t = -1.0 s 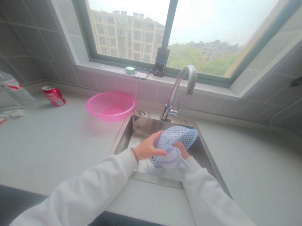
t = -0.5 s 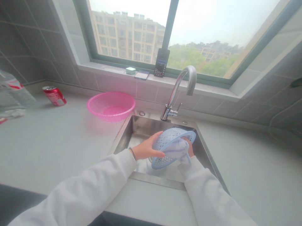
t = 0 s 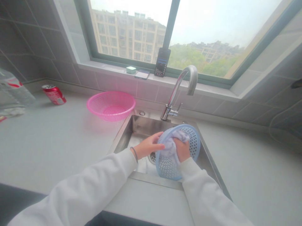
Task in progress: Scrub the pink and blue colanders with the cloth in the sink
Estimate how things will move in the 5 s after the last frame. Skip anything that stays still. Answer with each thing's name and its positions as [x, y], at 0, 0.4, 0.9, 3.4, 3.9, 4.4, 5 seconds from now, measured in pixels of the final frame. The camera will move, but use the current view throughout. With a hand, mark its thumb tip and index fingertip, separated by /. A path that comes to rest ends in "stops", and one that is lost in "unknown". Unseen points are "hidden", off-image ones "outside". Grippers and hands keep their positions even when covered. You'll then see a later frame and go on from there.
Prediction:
blue plastic colander: [178, 152] [175, 148] [169, 144] [174, 142] [175, 141] [177, 144] [174, 144]
white and lavender cloth: [173, 145] [169, 146] [171, 148] hidden hidden [171, 145] [166, 153]
left hand: [167, 147]/[166, 132] [166, 148]/[163, 130] [164, 147]/[159, 128] [166, 158]/[164, 130] [166, 160]/[164, 129] [166, 151]/[162, 130] [164, 150]/[162, 129]

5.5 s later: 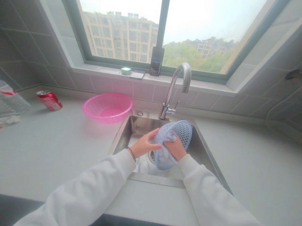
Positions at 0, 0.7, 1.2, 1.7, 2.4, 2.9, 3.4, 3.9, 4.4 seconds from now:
blue plastic colander: [173, 143] [175, 143] [174, 144] [174, 141] [172, 139] [173, 139] [177, 147] [171, 140] [173, 140]
white and lavender cloth: [167, 148] [167, 145] [166, 146] [165, 147] [166, 157] [169, 155] [178, 137] [163, 156] [170, 152]
left hand: [162, 147]/[160, 129] [163, 146]/[160, 128] [159, 139]/[154, 121] [163, 149]/[161, 129] [165, 158]/[165, 132] [164, 157]/[165, 132] [166, 150]/[164, 131] stops

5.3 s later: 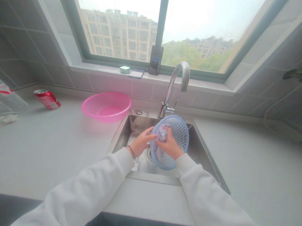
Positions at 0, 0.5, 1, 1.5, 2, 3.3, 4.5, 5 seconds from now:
blue plastic colander: [170, 143] [169, 136] [171, 140] [170, 137] [176, 142] [169, 144] [168, 138] [167, 137]
white and lavender cloth: [161, 139] [157, 136] [158, 138] [155, 142] [171, 129] [156, 151] [170, 141] [163, 148]
left hand: [159, 135]/[159, 129] [155, 131]/[156, 125] [159, 137]/[159, 128] [157, 134]/[157, 126] [162, 144]/[163, 129] [159, 137]/[158, 128] [162, 149]/[160, 127] [161, 148]/[159, 127]
right hand: [157, 140]/[161, 129] [158, 143]/[156, 130] [159, 139]/[158, 131] [157, 144]/[154, 139] [171, 131]/[173, 123] [152, 149]/[150, 142] [169, 133]/[169, 129] [162, 139]/[159, 135]

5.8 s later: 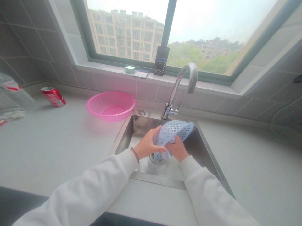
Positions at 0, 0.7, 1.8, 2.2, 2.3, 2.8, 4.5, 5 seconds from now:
blue plastic colander: [171, 136] [173, 138] [172, 135] [172, 141] [173, 141] [175, 138] [176, 140] [177, 136]
white and lavender cloth: [166, 151] [170, 149] [169, 149] [173, 146] [175, 145] [179, 149] hidden hidden
right hand: [162, 141]/[162, 135] [166, 138]/[166, 132] [162, 142]/[162, 136] [171, 135]/[170, 130] [170, 136]/[169, 130] [174, 135]/[170, 132] unknown

